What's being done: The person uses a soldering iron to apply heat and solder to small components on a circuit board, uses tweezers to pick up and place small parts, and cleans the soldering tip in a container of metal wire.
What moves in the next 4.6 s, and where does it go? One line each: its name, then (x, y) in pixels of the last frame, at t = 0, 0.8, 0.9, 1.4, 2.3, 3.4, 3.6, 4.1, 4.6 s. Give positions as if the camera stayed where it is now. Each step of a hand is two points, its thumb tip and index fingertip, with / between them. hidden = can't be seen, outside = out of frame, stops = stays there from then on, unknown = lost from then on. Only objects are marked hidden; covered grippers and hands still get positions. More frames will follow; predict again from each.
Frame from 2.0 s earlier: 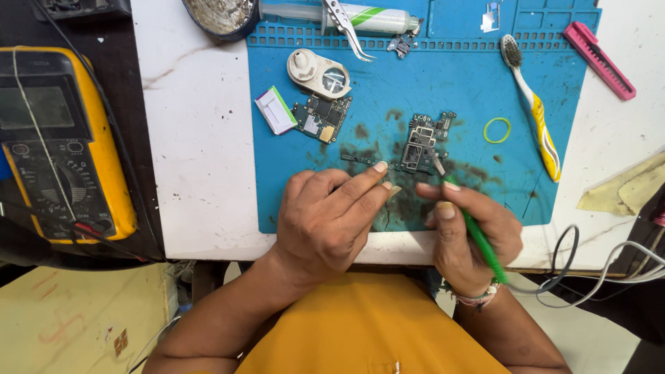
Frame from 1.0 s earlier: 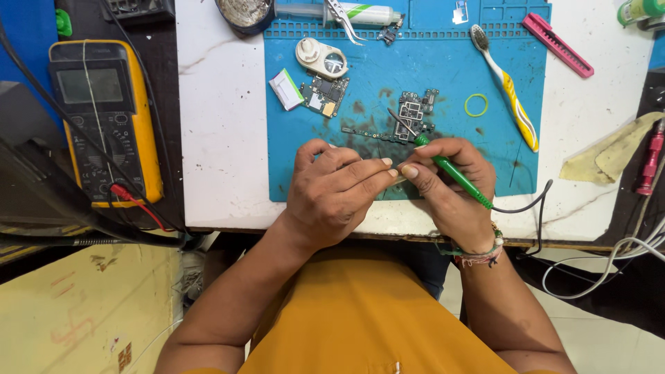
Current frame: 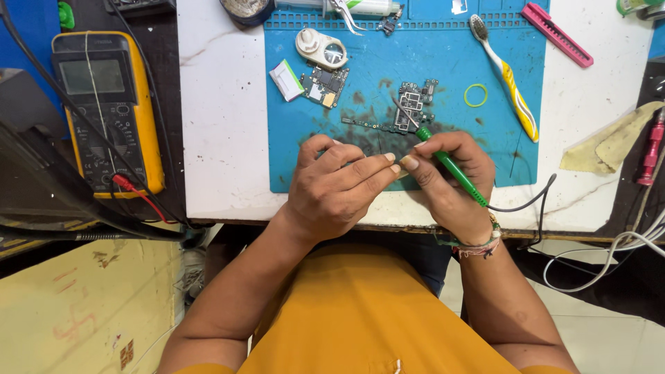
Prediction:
green-handled soldering iron: (439, 155) (450, 206) (446, 207) (441, 206) (459, 203) (464, 129) (448, 111) (469, 176) (474, 193)
L-shaped phone circuit board: (409, 109) (409, 109) (409, 109) (409, 109) (409, 109) (409, 109) (407, 117) (383, 140) (384, 140)
left hand: (377, 175)/(396, 164) (373, 164)/(383, 156) (373, 164)/(382, 156) (371, 164)/(382, 156) (377, 163)/(382, 157) (382, 169)/(384, 161) (380, 170)/(386, 162) (381, 158)/(386, 149) (379, 154)/(388, 148)
right hand: (411, 161)/(423, 149) (435, 192)/(444, 185) (431, 195)/(440, 188) (423, 193)/(432, 189) (443, 188)/(450, 187) (428, 154)/(458, 100) (415, 148)/(438, 85) (451, 164)/(456, 135) (460, 181)/(464, 178)

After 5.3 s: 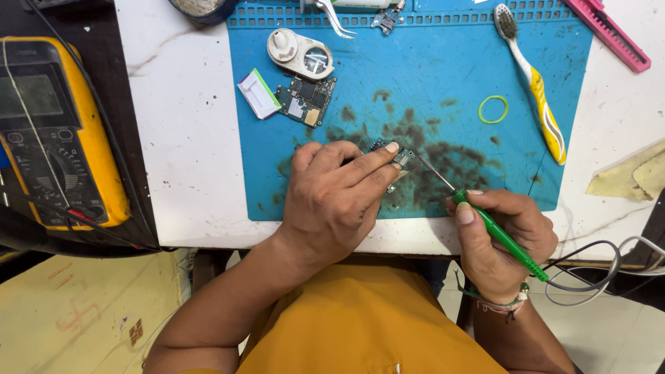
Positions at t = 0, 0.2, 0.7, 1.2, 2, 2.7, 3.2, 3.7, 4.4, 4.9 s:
green-handled soldering iron: (482, 216) (476, 220) (469, 219) stops
right hand: (464, 206)/(472, 200) (455, 208)/(466, 199) (448, 205)/(458, 199) (446, 205)/(456, 200) stops

